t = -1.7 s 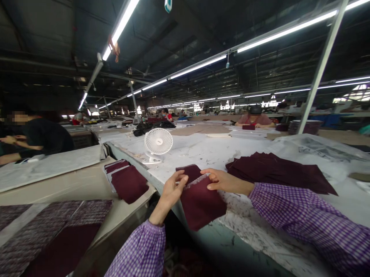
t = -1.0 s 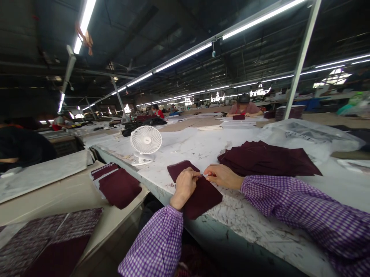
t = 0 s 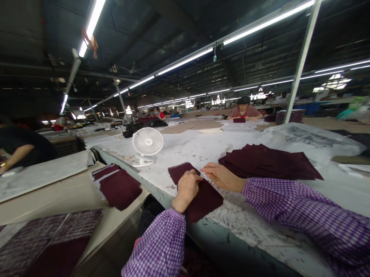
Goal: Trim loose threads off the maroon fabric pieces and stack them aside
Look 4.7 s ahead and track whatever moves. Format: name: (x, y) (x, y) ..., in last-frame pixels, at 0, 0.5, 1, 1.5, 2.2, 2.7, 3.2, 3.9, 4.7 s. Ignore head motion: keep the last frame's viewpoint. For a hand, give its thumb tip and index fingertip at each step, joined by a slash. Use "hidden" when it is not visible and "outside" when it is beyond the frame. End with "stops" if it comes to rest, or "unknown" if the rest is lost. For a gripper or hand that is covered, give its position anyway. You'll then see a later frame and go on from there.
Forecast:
maroon fabric piece: (204, 200) (202, 199) (202, 199) (201, 200) (200, 200) (200, 201) (202, 199) (253, 161) (262, 161)
maroon fabric piece: (180, 170) (180, 170) (180, 170) (180, 170) (180, 170) (180, 170) (180, 170) (185, 172) (188, 203)
left hand: (199, 179)/(204, 180) (187, 183)/(192, 186) (187, 184)/(191, 188) (180, 187)/(183, 190) (177, 188)/(180, 190) (170, 185)/(176, 186) (178, 189)/(179, 186) (183, 180)/(183, 178) (188, 178)/(182, 183)
right hand: (208, 175)/(203, 176) (206, 181)/(200, 182) (205, 183)/(193, 185) (203, 183)/(188, 185) (199, 185)/(183, 186) (195, 183)/(177, 189) (194, 190)/(192, 185) (246, 145)/(250, 136) (202, 206)/(195, 201)

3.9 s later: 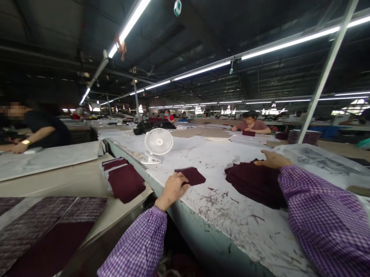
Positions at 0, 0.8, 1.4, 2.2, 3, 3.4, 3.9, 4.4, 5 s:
maroon fabric piece: (260, 177) (269, 176) stops
maroon fabric piece: (191, 176) (192, 207) (192, 204) (201, 202) (202, 203) (201, 203) (199, 201) stops
left hand: (189, 184)/(189, 182) (194, 183)/(188, 186) (195, 183)/(195, 179) (200, 183)/(205, 183) (200, 183)/(203, 188) (200, 183)/(204, 188) (189, 184)/(194, 186) (188, 184)/(192, 190) (181, 186)/(185, 190)
right hand: (255, 159)/(261, 151) (207, 212)/(199, 206) (205, 212)/(199, 207) (212, 189)/(207, 187) (212, 181)/(205, 179) (211, 184)/(205, 184) (208, 185)/(202, 185) (209, 187)/(199, 188) (203, 188)/(191, 188)

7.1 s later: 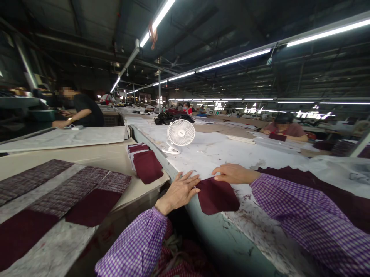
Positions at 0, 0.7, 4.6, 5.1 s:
maroon fabric piece: (217, 195) (213, 195) (296, 191) (296, 191)
left hand: (200, 190)/(203, 179) (198, 191)/(203, 180) (124, 188)/(114, 177) unknown
right hand: (216, 179)/(213, 176) (224, 177)/(225, 183) (170, 175)/(169, 177) (146, 186)/(149, 191)

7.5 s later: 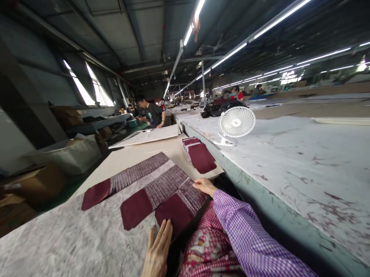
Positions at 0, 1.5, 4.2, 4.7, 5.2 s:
fanned stack of maroon fabric pieces with frayed edges: (180, 206) (183, 194) (232, 168) (344, 222) (328, 199)
maroon fabric piece: hidden hidden (239, 185) (367, 258) (347, 217)
left hand: (159, 246)/(172, 225) (196, 204)/(197, 202) (174, 188)/(174, 181) (256, 165)/(261, 160) (315, 202)/(322, 202)

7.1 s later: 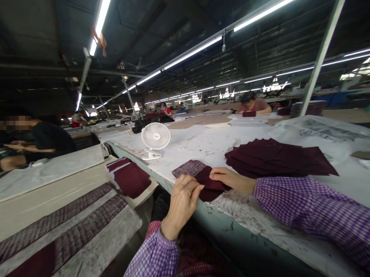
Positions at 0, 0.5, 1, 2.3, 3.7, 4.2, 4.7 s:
fanned stack of maroon fabric pieces with frayed edges: (198, 175) (204, 178) (206, 178) (192, 168) stops
maroon fabric piece: (209, 178) (231, 152) (226, 149) (215, 200) (219, 196) (218, 195) (216, 195)
left hand: (204, 188)/(203, 192) (207, 190)/(204, 190) (205, 184)/(209, 181) (207, 173)/(205, 167) (210, 176)/(218, 176) (202, 180)/(208, 180) (199, 180)/(203, 184)
right hand: (209, 177)/(214, 182) (236, 136)/(238, 139) (234, 133)/(238, 137) (215, 183)/(205, 168) (218, 170)/(215, 174) unknown

